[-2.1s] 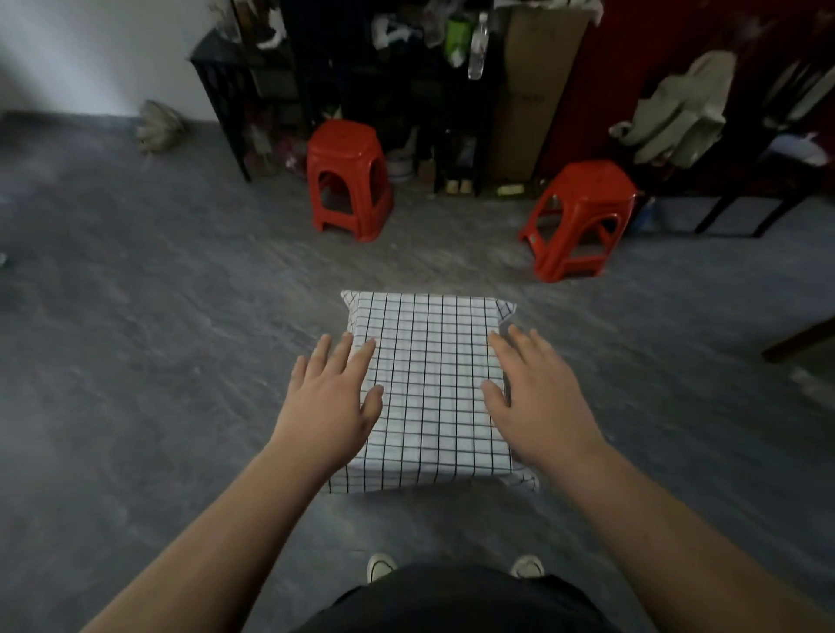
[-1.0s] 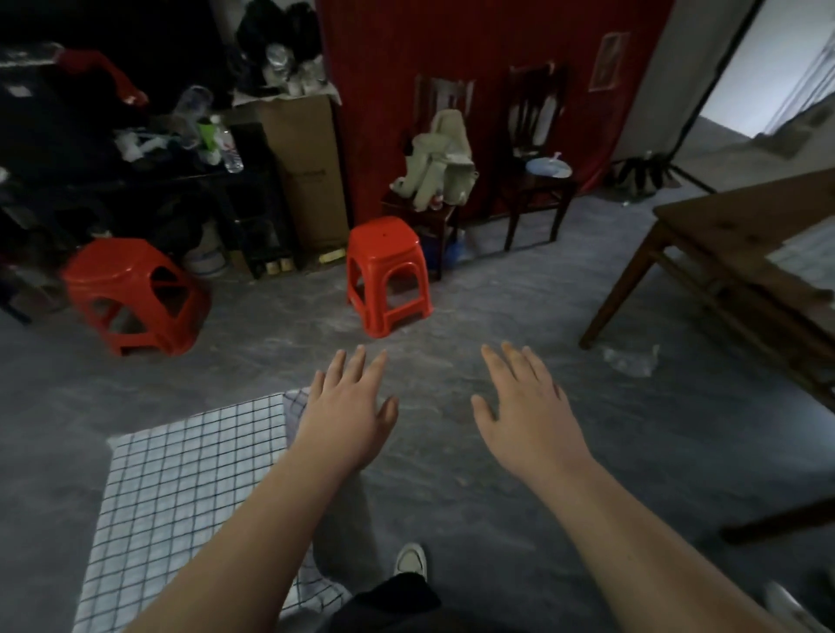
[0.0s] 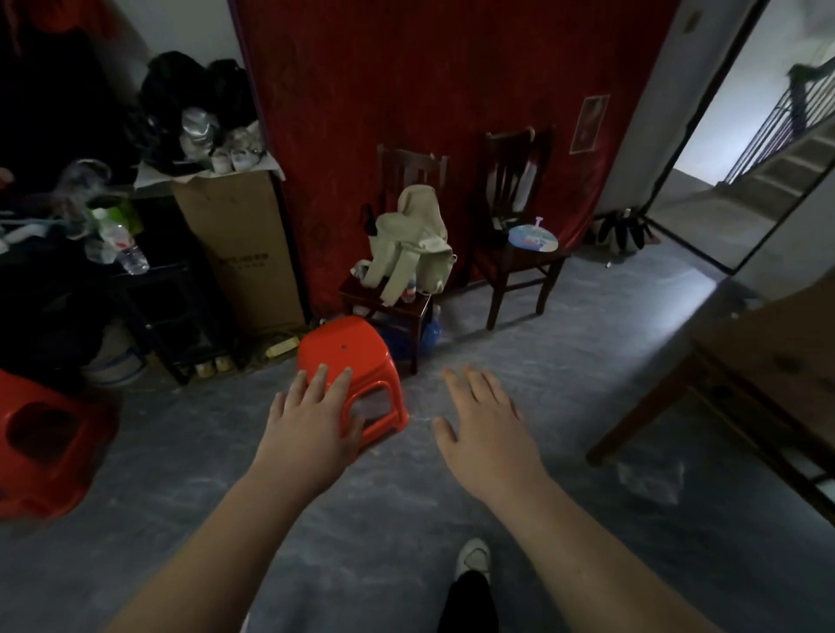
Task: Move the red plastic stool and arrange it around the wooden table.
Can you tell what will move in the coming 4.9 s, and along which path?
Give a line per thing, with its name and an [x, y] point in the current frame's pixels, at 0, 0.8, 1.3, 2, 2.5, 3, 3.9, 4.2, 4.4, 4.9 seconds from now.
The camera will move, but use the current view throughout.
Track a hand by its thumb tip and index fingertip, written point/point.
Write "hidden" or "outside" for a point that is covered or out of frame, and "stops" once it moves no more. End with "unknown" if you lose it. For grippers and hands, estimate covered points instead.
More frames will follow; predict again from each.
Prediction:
red plastic stool: [355, 372] [355, 372] [355, 372] [351, 376] [343, 350] [311, 284] [274, 481] outside outside outside
left hand: [362, 407]/[345, 360] [357, 281]/[336, 262] [313, 297]/[298, 290] [332, 358]/[301, 358] [324, 330]/[289, 330] [295, 255]/[253, 252] [287, 482]/[224, 554] outside outside outside
right hand: [435, 410]/[450, 359] [405, 258]/[403, 236] [357, 275]/[357, 264] [357, 341]/[372, 324] [352, 310]/[366, 292] [330, 240]/[330, 212] [298, 411]/[246, 373] [343, 587]/[272, 529] outside/[289, 625] outside

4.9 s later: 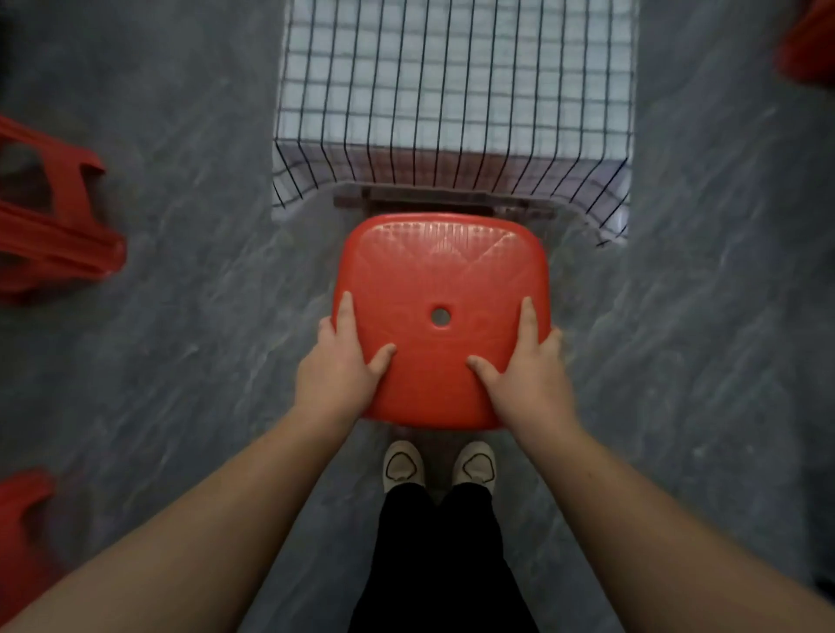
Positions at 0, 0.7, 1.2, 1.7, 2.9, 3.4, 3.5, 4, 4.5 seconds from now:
red plastic stool: [809, 46] [809, 46] [809, 46] [809, 46] [809, 46] [809, 46] [809, 46] [809, 46] outside
left hand: [391, 341]/[340, 289] [374, 333]/[341, 283] unknown
right hand: [469, 355]/[533, 297] [521, 335]/[555, 288] unknown

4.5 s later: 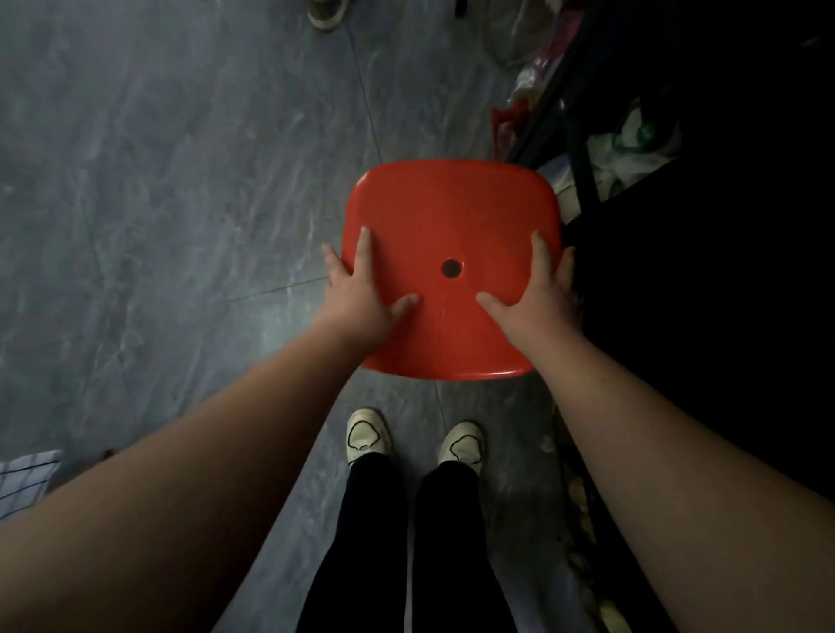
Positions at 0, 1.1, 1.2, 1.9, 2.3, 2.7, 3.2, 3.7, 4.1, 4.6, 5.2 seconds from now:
red plastic stool: [451, 269] [204, 396] [162, 446] [142, 604] [184, 547] [193, 544] [209, 541] [209, 541] [209, 541] [209, 541] hidden
left hand: [416, 301]/[361, 229] outside outside outside outside outside outside unknown
right hand: [478, 296]/[536, 233] outside outside outside outside outside outside unknown

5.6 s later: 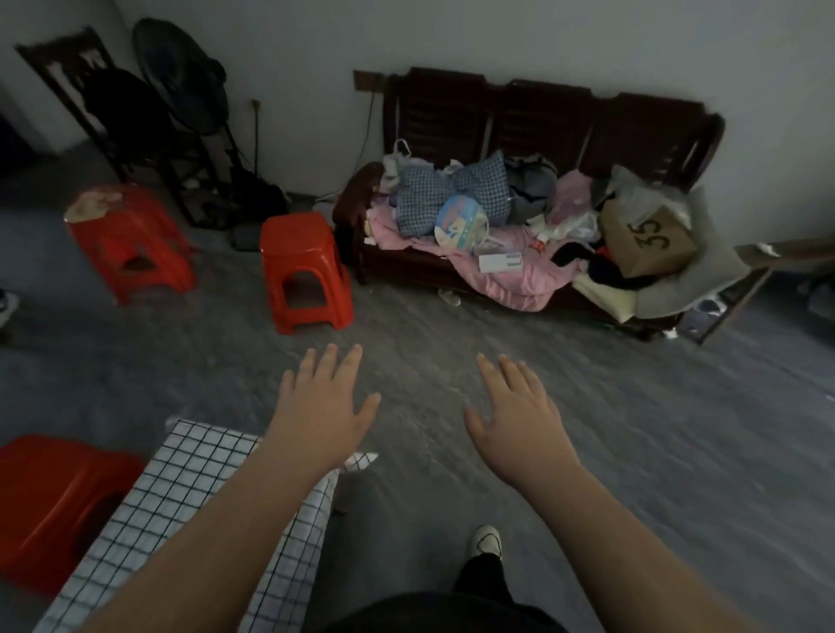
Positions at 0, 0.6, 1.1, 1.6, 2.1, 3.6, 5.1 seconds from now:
red plastic stool: [305, 268] [305, 268] [305, 268] [305, 268] [304, 265] [227, 175] [471, 304]
left hand: [375, 388]/[354, 337] [369, 242]/[341, 223] [305, 173]/[282, 164] [298, 165]/[278, 168] [300, 224]/[278, 231] [243, 122]/[193, 115] [517, 230]/[550, 257]
right hand: [467, 399]/[485, 348] [424, 224]/[422, 196] [343, 155]/[340, 143] [314, 148]/[306, 141] [298, 204]/[289, 199] [246, 110]/[222, 89] [478, 228]/[437, 242]

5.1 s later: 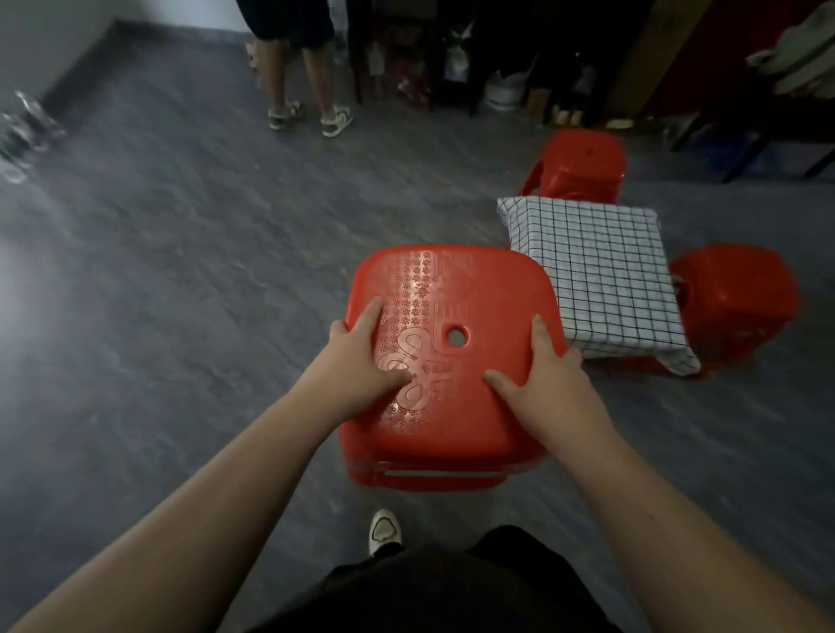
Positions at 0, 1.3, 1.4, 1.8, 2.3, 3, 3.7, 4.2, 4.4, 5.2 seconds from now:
red plastic stool: [453, 355] [445, 220] [447, 228] [451, 264] [450, 270] [453, 266] [453, 266] [453, 266] hidden hidden
left hand: [413, 374]/[377, 291] [420, 178]/[406, 144] [423, 188]/[411, 155] [433, 235]/[423, 208] [429, 241]/[423, 220] [425, 129]/[430, 111] [614, 247]/[639, 216] outside outside outside
right hand: [481, 368]/[539, 311] [456, 177]/[490, 157] [457, 187]/[490, 168] [462, 236]/[486, 218] [468, 247]/[482, 232] [466, 145]/[487, 133] [636, 286]/[681, 279] outside outside outside

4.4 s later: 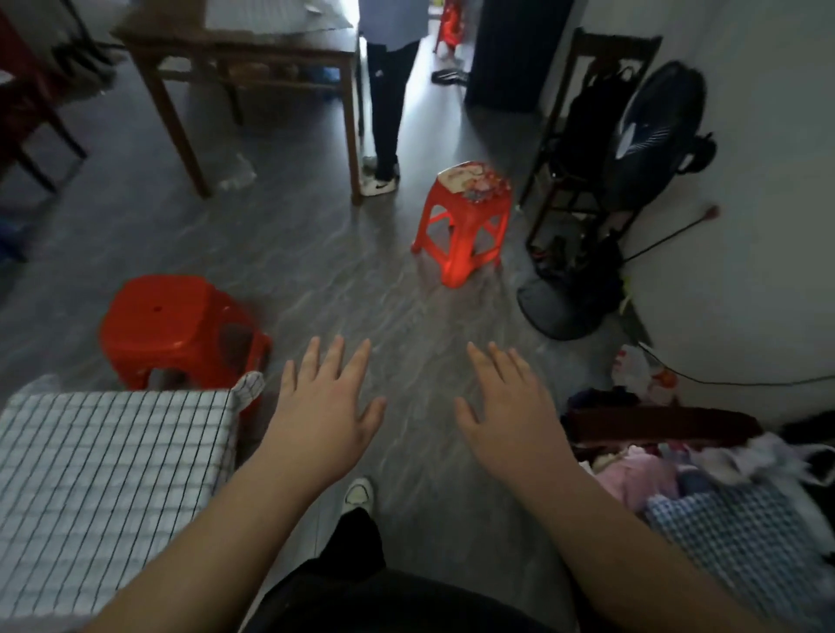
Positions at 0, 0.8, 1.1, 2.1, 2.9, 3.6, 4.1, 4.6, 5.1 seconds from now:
red stool with floral seat: [463, 219] [463, 219] [463, 219] [463, 219] [465, 219] [463, 183] [429, 113] [370, 111] [366, 157]
left hand: [384, 391]/[364, 330] [440, 189]/[436, 160] [472, 143]/[467, 121] [483, 106]/[476, 101] [470, 186]/[447, 175] [467, 145]/[443, 129] [437, 68]/[405, 49] [390, 64]/[350, 48] [412, 93]/[387, 92]
right hand: [460, 397]/[475, 343] [486, 207]/[509, 184] [508, 154]/[522, 137] [513, 102]/[521, 98] [486, 180]/[482, 166] [484, 139]/[485, 123] [458, 60]/[457, 37] [401, 49]/[384, 20] [397, 74]/[359, 51]

